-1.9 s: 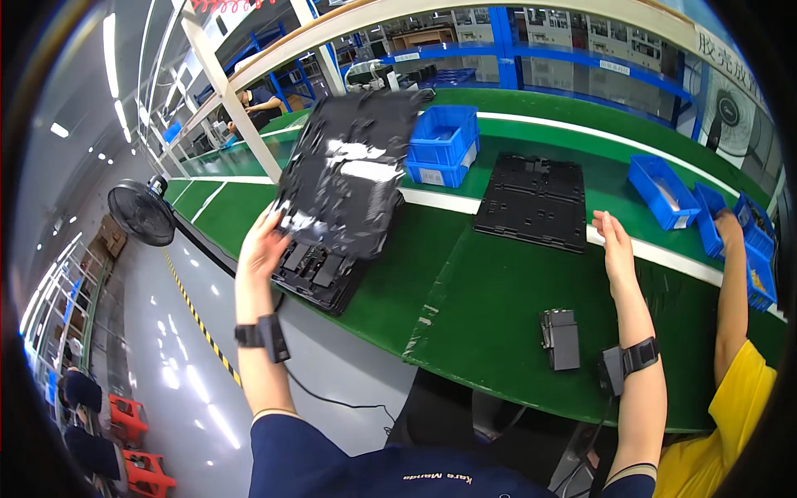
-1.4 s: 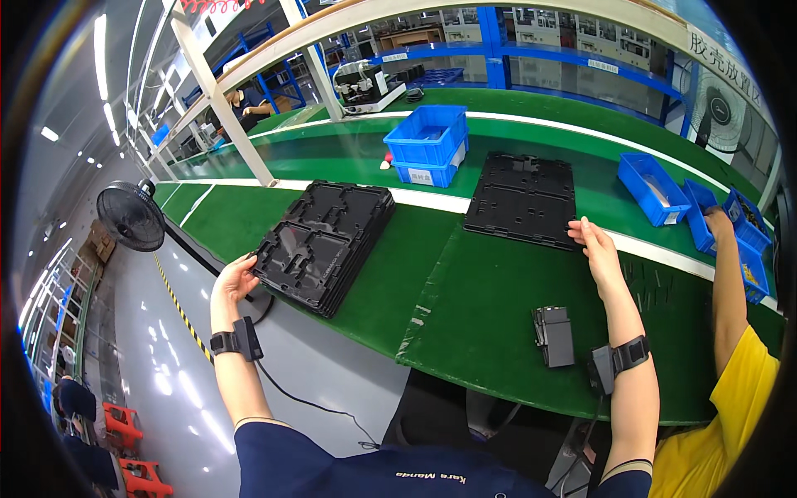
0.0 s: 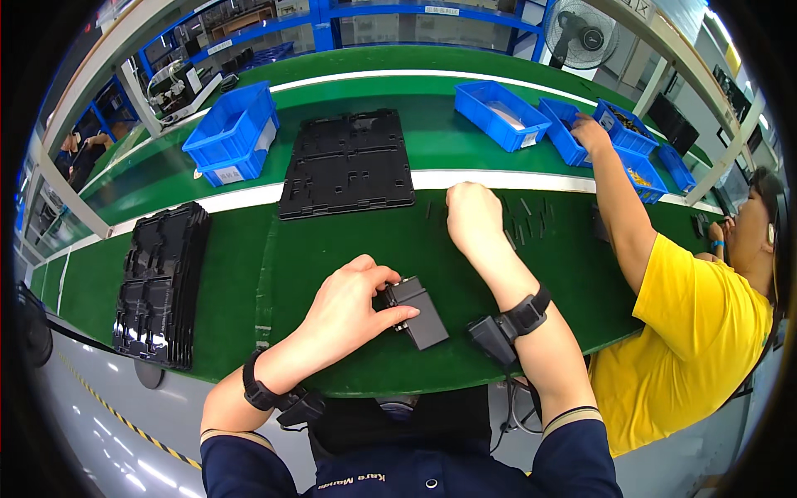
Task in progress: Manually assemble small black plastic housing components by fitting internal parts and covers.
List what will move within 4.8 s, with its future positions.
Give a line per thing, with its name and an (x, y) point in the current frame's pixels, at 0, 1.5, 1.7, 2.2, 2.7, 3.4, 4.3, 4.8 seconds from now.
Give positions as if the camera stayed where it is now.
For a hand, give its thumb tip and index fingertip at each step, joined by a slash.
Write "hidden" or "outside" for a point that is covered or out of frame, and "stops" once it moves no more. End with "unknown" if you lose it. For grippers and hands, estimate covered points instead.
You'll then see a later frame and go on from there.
black plastic housing: (420, 311) (350, 254) (349, 250) (360, 247) (361, 260) (358, 264) stops
thin dark strip: hidden (410, 232) (396, 206) (377, 214) hidden hidden hidden hidden
left hand: (412, 314)/(394, 283) (344, 269)/(345, 246) (354, 257)/(358, 237) (364, 257)/(366, 232) (367, 264)/(369, 240) (367, 269)/(370, 246) (361, 264)/(364, 239) (360, 263)/(363, 242)
right hand: (461, 207)/(456, 203) (422, 234)/(418, 225) (401, 220)/(400, 211) (389, 214)/(383, 216) (388, 221)/(386, 226) (384, 232)/(383, 234) (386, 210)/(376, 232) (383, 219)/(376, 233)

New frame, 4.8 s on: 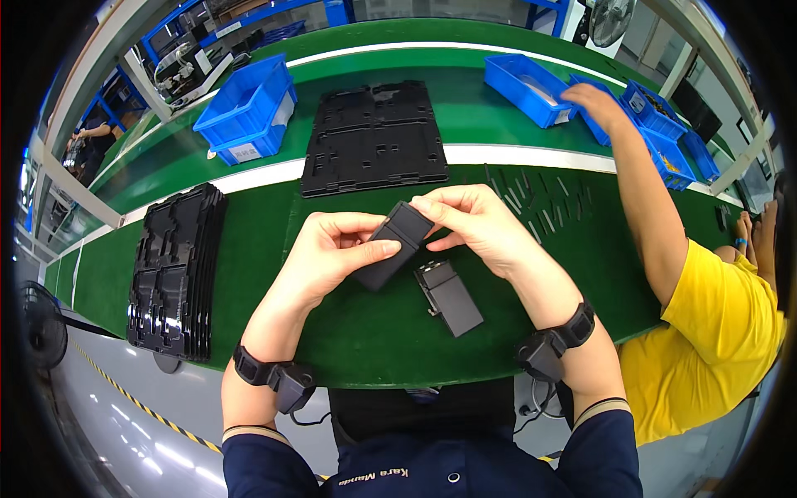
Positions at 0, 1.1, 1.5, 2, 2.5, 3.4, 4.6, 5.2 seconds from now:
black plastic housing: (391, 245) (401, 233) (406, 248) (407, 256) (147, 250) (155, 239) stops
left hand: (395, 245)/(397, 222) (403, 256)/(404, 208) (387, 233)/(391, 231) (404, 261)/(402, 193) (153, 236)/(136, 225) (325, 252)/(322, 222) (212, 209)/(212, 190) (448, 313)/(428, 264)
right hand: (420, 197)/(410, 212) (420, 223)/(416, 200) (423, 245)/(422, 227) (427, 253)/(413, 213) (424, 239)/(416, 211) (485, 177)/(479, 166) (460, 174)/(446, 161) (456, 189)/(444, 179)

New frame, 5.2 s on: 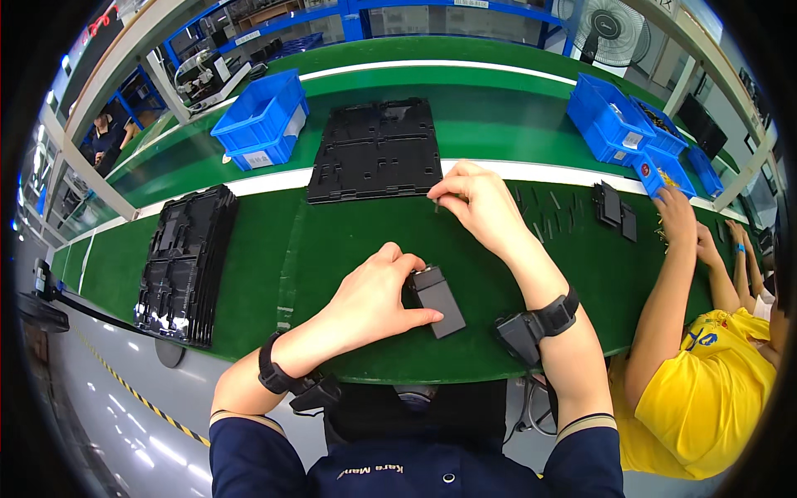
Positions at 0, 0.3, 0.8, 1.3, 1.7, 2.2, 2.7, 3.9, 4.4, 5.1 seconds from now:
black plastic housing: (438, 301) (440, 301) (403, 234) (394, 233) (399, 235) (402, 251) (404, 253) (393, 228) (404, 253) (395, 222)
thin dark strip: (437, 205) (433, 202) (427, 195) (419, 188) (411, 200) hidden hidden hidden hidden hidden
left hand: (433, 317)/(417, 270) (440, 313)/(430, 269) (403, 241)/(394, 220) (392, 239)/(396, 222) (395, 242)/(397, 223) (398, 250)/(402, 236) (401, 255)/(405, 242) (397, 253)/(396, 205) (390, 244)/(394, 241) (391, 239)/(393, 224)
right hand: (447, 201)/(436, 192) (445, 207)/(436, 204) (413, 236)/(419, 241) (432, 191)/(430, 185) (421, 203)/(419, 202) (425, 217)/(428, 224) (418, 213)/(420, 224) (414, 220)/(416, 199) (413, 258)/(418, 239) (417, 207)/(423, 221)

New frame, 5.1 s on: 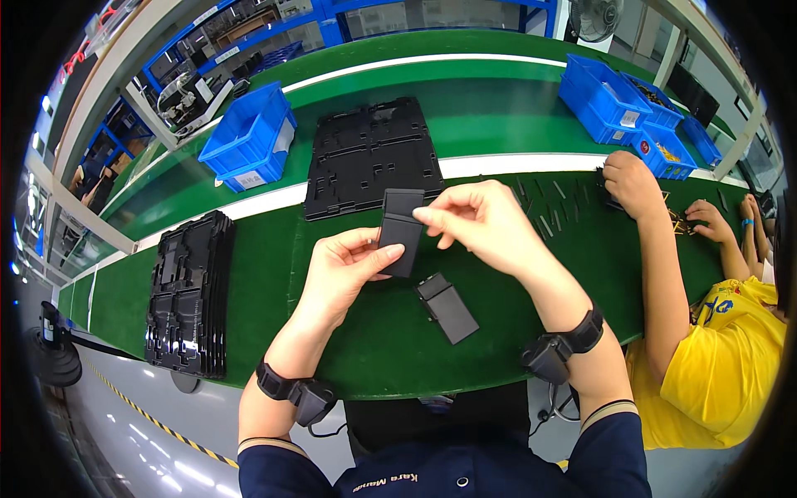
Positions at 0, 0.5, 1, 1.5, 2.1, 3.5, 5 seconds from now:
black plastic housing: (400, 233) (396, 233) (385, 244) (186, 244) (385, 242) (200, 249) (192, 260)
left hand: (397, 249)/(397, 232) (393, 245)/(394, 229) (393, 254)/(392, 237) (187, 253)/(178, 238) (380, 260)/(368, 232) (201, 251)/(190, 239) (443, 310)/(417, 272)
right hand: (421, 214)/(429, 226) (422, 240)/(398, 194) (427, 211)/(411, 215) (404, 244)/(396, 242) (408, 207)/(409, 212) (406, 258)/(405, 244) (466, 192)/(460, 192)

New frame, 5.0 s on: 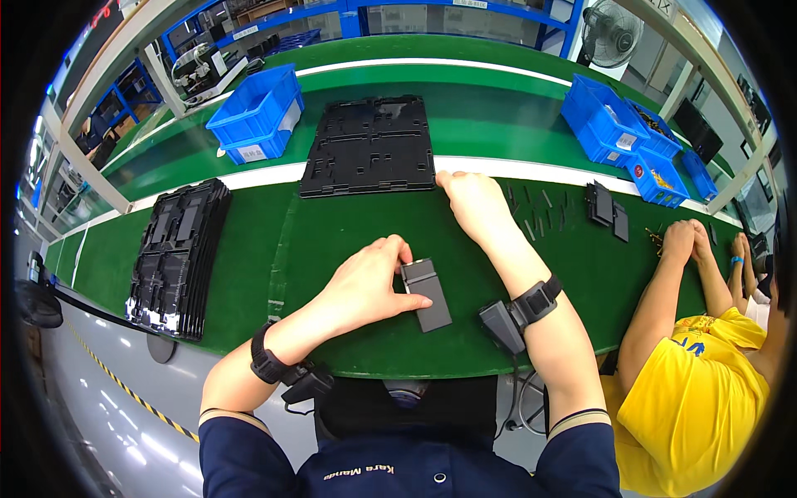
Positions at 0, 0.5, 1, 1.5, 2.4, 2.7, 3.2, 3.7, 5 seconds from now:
black plastic housing: (426, 295) (376, 229) (383, 243) (384, 251) (375, 272) (380, 229) (382, 230) (388, 250) (380, 219)
thin dark strip: hidden (424, 205) (395, 210) hidden hidden hidden hidden hidden hidden
left hand: (420, 300)/(399, 261) (367, 220)/(376, 220) (387, 245)/(389, 224) (389, 254)/(392, 231) (382, 272)/(389, 255) (383, 261)/(378, 209) (385, 255)/(384, 214) (375, 241)/(381, 239) (377, 233)/(379, 213)
right hand: (456, 192)/(450, 192) (434, 205)/(429, 198) (405, 212)/(405, 207) (401, 221)/(403, 226) (395, 258)/(397, 254) (403, 221)/(408, 197) (404, 228)/(404, 207) (408, 251)/(404, 232) (402, 202)/(400, 207)

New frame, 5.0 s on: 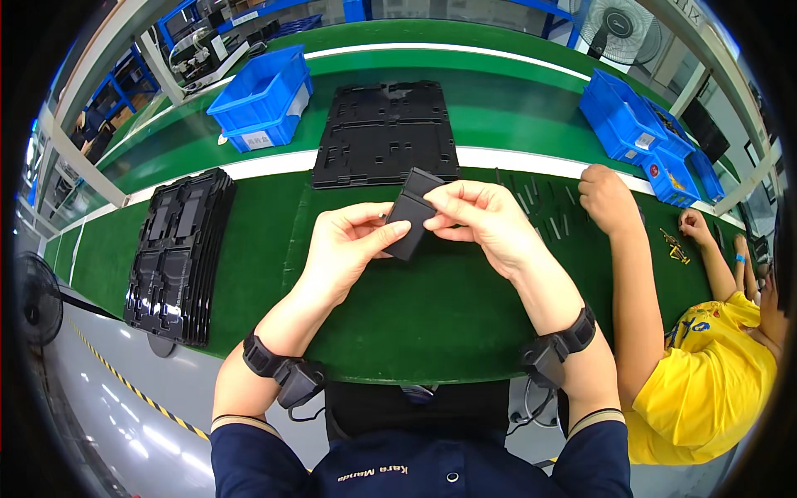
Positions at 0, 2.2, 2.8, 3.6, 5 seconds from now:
black plastic housing: (411, 214) (142, 290) stops
left hand: (403, 228)/(404, 206) (139, 286)/(123, 273) (120, 319)/(109, 284) (307, 309)/(303, 282) (311, 294)/(302, 271)
right hand: (434, 196)/(429, 201) (407, 281)/(395, 264) (423, 216)/(413, 204) (556, 199)/(559, 192) (567, 248)/(567, 240)

